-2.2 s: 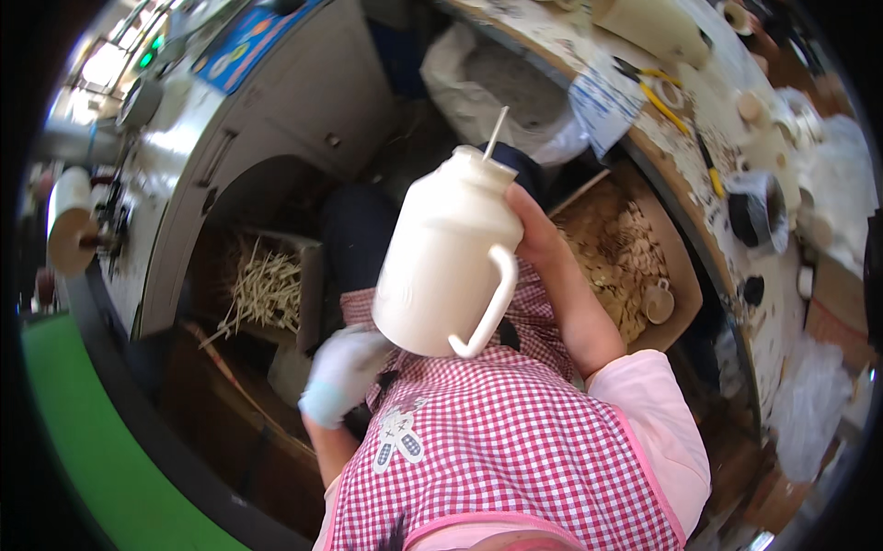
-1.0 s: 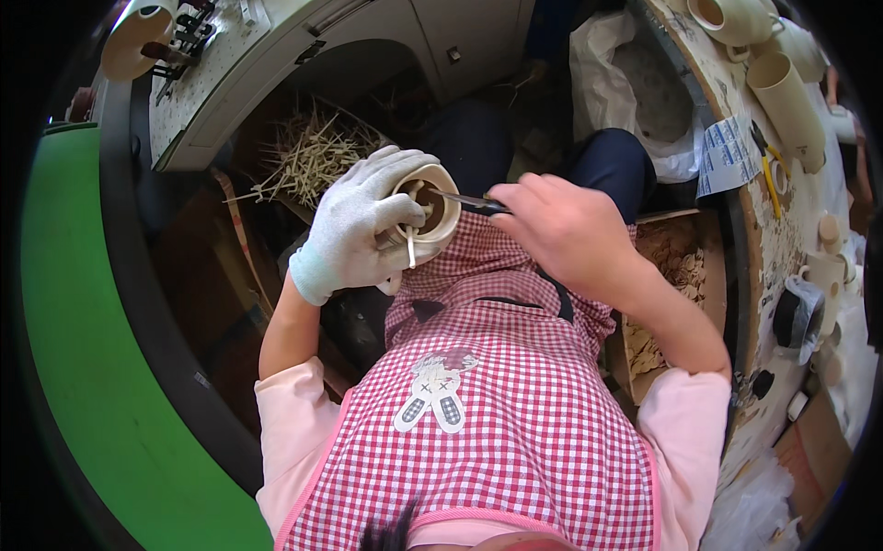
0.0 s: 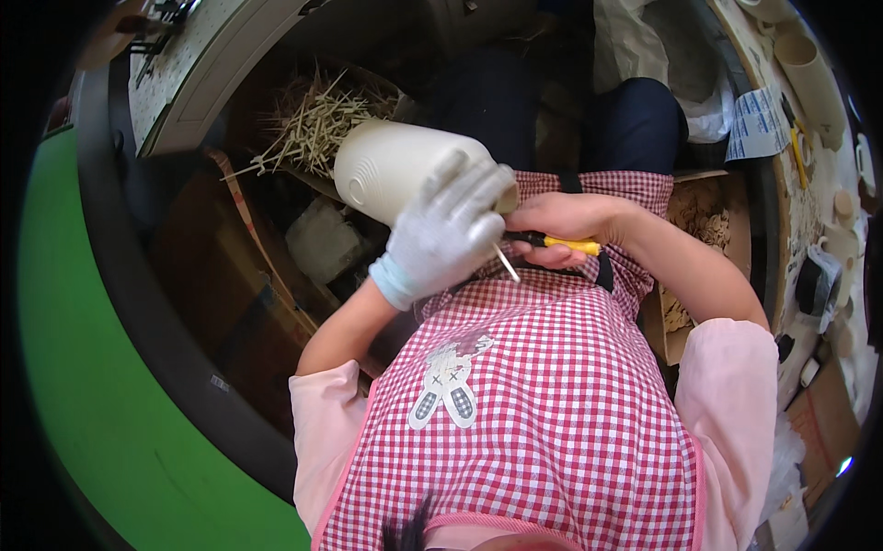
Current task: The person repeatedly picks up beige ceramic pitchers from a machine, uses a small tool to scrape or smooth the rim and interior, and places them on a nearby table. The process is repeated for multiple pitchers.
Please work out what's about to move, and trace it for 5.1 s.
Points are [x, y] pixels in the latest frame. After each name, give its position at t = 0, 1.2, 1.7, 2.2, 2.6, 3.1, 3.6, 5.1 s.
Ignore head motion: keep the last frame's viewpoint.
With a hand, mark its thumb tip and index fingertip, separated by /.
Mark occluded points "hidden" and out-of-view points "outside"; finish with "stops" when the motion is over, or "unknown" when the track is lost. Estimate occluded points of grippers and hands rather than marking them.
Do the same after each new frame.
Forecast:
beige pitcher with handle: [414, 172] [300, 110] [457, 61] [523, 84] [489, 108] [632, 67] [573, 130] [581, 125]
yellow-handled trimming knife: [549, 241] [827, 214] [818, 225] [810, 235] stops
left hand: [494, 237]/[487, 224] [287, 128]/[228, 117] [478, 101]/[338, 2] [575, 177]/[550, 34] [559, 200]/[533, 78] [448, 107]/[495, 137] [518, 129]/[550, 104] [513, 133]/[534, 120]
right hand: [494, 213]/[519, 250] [820, 213]/[823, 216] [804, 144]/[801, 153] [593, 155]/[556, 119] [571, 187]/[556, 167] [743, 14]/[719, 27] unknown

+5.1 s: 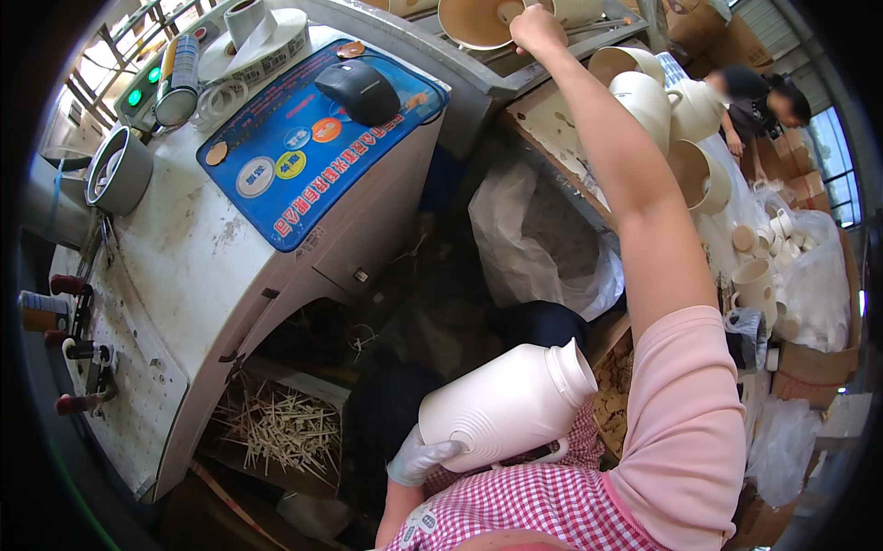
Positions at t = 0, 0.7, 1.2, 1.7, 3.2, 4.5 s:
beige pitcher with handle: [504, 404] [491, 403] [508, 412] [491, 410] [484, 423] [501, 409]
yellow-handled trimming knife: [721, 317] [721, 317] [721, 317] [721, 317] [721, 317] [593, 449]
small round tan disc: hidden hidden hidden [609, 371] [491, 451] [493, 424]
left hand: [456, 446]/[462, 406] [431, 444]/[425, 403] [477, 460]/[473, 425] [460, 462]/[468, 436] [482, 462]/[471, 442] [499, 443]/[487, 414]
right hand: [517, 21]/[519, 35] [591, 236]/[585, 244] [597, 369]/[602, 362] [617, 371]/[612, 368] [498, 454]/[519, 426] [581, 430]/[558, 410]

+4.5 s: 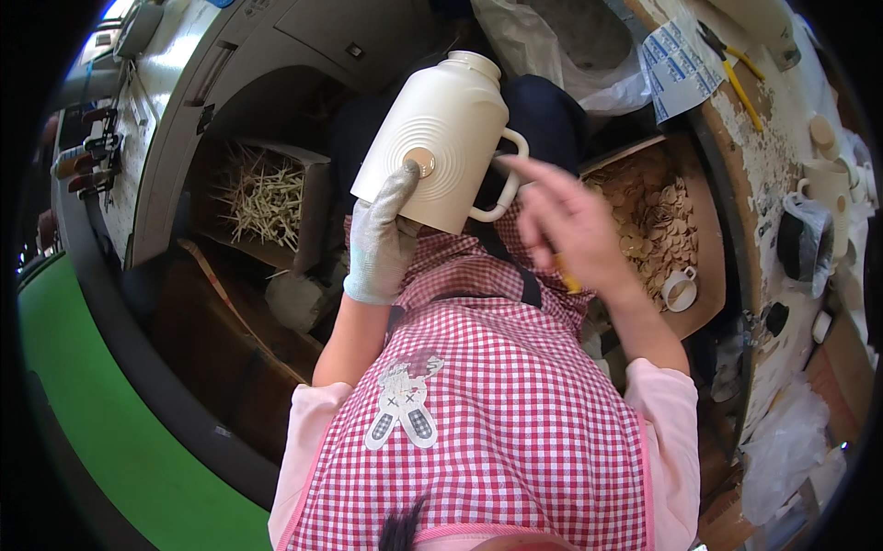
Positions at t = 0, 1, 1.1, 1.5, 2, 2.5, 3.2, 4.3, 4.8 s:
beige pitcher with handle: [432, 145] [427, 163] [436, 181] [447, 155] [419, 160] [408, 162] [416, 157] [175, 187] [51, 191]
yellow-handled trimming knife: [549, 241] [584, 181] [589, 157] [554, 105] [446, 189] [445, 190] [538, 215] hidden [776, 192]
small round tan disc: [419, 163] [403, 193] [406, 208] [395, 181] [423, 171] [428, 167] [412, 177] [259, 175] hidden
left hand: [422, 188]/[415, 149] [406, 203]/[406, 169] [410, 219]/[412, 179] [392, 183]/[392, 158] [410, 194]/[419, 169] [417, 189]/[432, 176] [391, 194]/[401, 173] [194, 235]/[190, 210] [46, 203]/[55, 196]
right hand: [532, 199]/[507, 164] [582, 110]/[585, 82] [586, 89]/[560, 78] [534, 93]/[543, 74] [467, 204]/[433, 167] [468, 205]/[436, 170] [535, 125]/[529, 96] [769, 123]/[782, 121] [631, 84]/[619, 58]

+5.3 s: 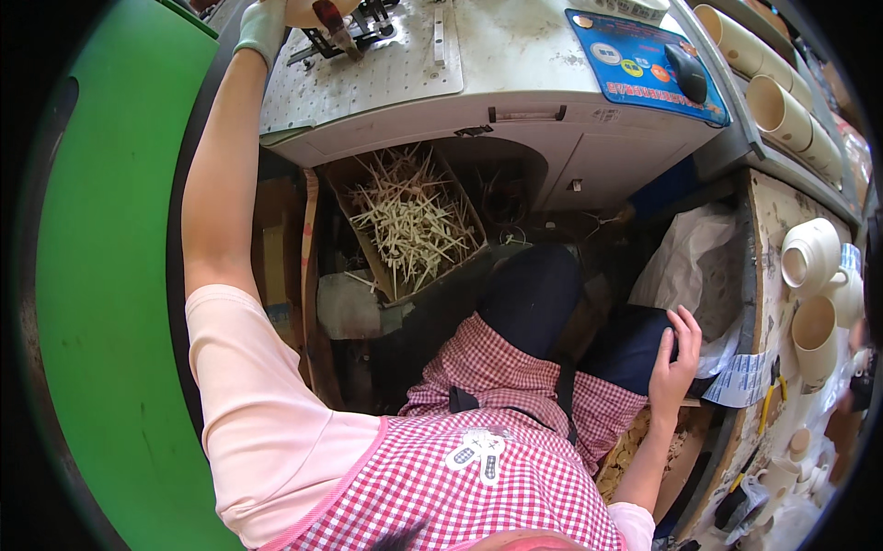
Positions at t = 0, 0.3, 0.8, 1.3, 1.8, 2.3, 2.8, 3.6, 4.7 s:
beige pitcher with handle: [315, 10] [319, 10] outside outside outside stops
beige pitcher with handle: hidden hidden [272, 373] [274, 335] [589, 354] [607, 421] [533, 360] [471, 330] [433, 279]
yellow-handled trimming knife: [742, 470] [742, 470] [742, 470] [742, 470] [742, 470] [724, 441] [689, 395] [552, 418] [748, 461]
thin beige plastic sprue: hidden hidden hidden hidden [668, 269] [585, 320] [506, 385] [503, 409] hidden
left hand: outside [287, 10]/[292, 3] [290, 294]/[266, 291] [252, 320]/[251, 307] [485, 384]/[515, 349] [592, 357]/[595, 321] [518, 394]/[526, 368] [505, 395]/[502, 381] [345, 243]/[337, 246]
right hand: [672, 331]/[672, 314] [651, 337]/[651, 320] [612, 367]/[616, 346] [582, 373]/[583, 354] [643, 362]/[615, 326] [750, 450]/[757, 444] [695, 404]/[677, 396] [545, 392]/[545, 426] [707, 352]/[705, 344]

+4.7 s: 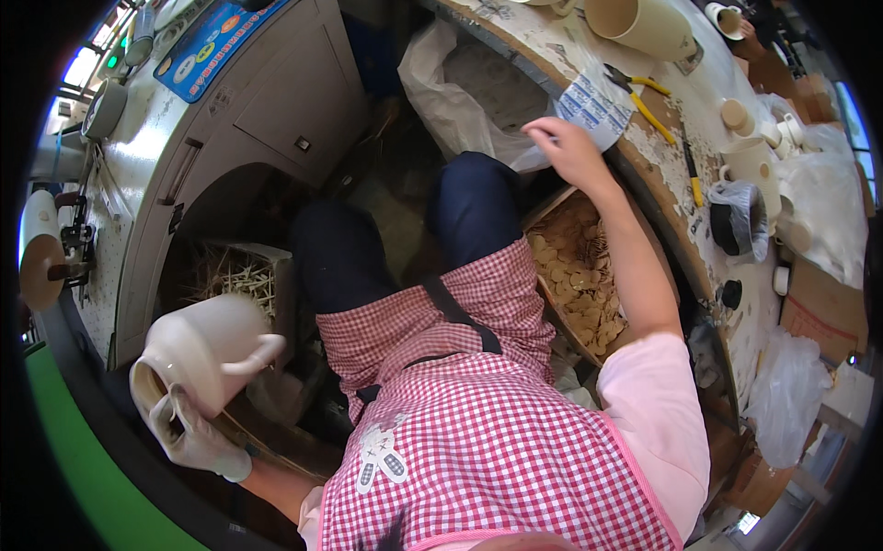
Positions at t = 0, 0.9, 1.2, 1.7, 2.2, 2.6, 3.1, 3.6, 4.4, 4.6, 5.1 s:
beige pitcher with handle: [40, 251] [40, 251] [40, 251] [40, 251] [40, 251] [40, 251] [40, 251] hidden outside outside outside
beige pitcher with handle: [204, 355] [299, 322] [306, 340] [307, 339] [293, 321] [383, 245] [413, 228] [393, 282] [436, 248] [440, 242] [440, 241]
translucent sealing ring: hidden [443, 180] [339, 321] hidden hidden hidden hidden hidden hidden hidden hidden
left hand: [169, 385]/[173, 389] [355, 343]/[230, 299] [367, 355]/[246, 321] [387, 364]/[292, 328] [389, 353]/[319, 298] [271, 319]/[297, 285] [363, 291]/[381, 239] [370, 313]/[385, 267] [372, 296]/[398, 264] [379, 284]/[403, 260] [384, 286]/[402, 262]
right hand: [536, 135]/[529, 131] [460, 198]/[461, 193] [374, 353]/[322, 285] [369, 368]/[335, 356] [360, 382]/[365, 349] [459, 137]/[444, 144] [199, 125]/[221, 123] unknown

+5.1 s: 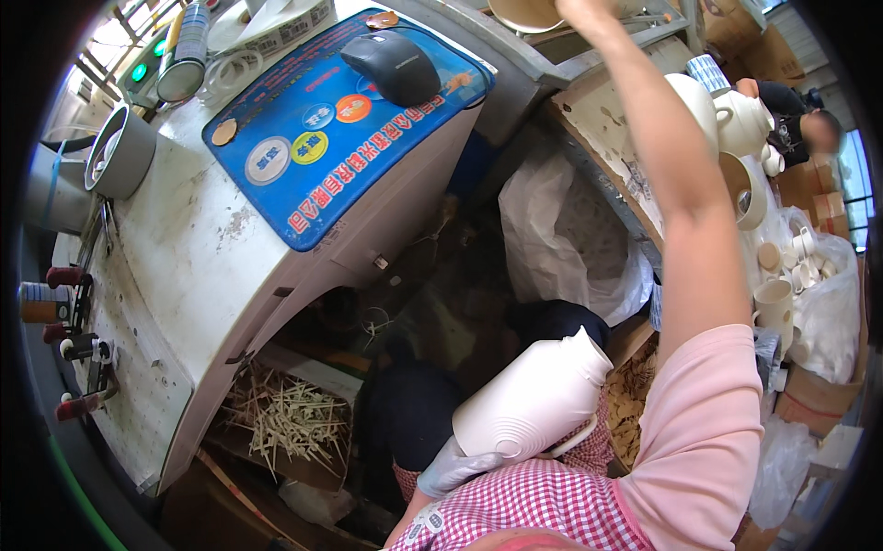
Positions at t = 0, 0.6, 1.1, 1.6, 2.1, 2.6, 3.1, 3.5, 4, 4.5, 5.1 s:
beige pitcher with handle: [528, 12] outside outside outside outside hidden hidden hidden hidden hidden hidden
beige pitcher with handle: [533, 397] [530, 397] [524, 374] [523, 347] [522, 347] [525, 374] [507, 402] [501, 428] [519, 423] [513, 419] [520, 422]
small round tan disc: hidden hidden hidden hidden hidden hidden hidden hidden hidden [634, 367] [537, 458]
left hand: [501, 456]/[502, 420] [498, 451]/[500, 416] [495, 431]/[497, 405] [498, 398]/[494, 378] [497, 395]/[490, 377] [499, 431]/[492, 401] [470, 464]/[467, 430] [471, 485]/[470, 450] [503, 464]/[498, 427] [496, 459]/[493, 423] [519, 465]/[515, 435]
right hand: outside outside outside outside outside outside [642, 373]/[641, 369] [625, 344]/[628, 341] [628, 353]/[635, 344] [642, 355]/[641, 349] [546, 454]/[543, 444]

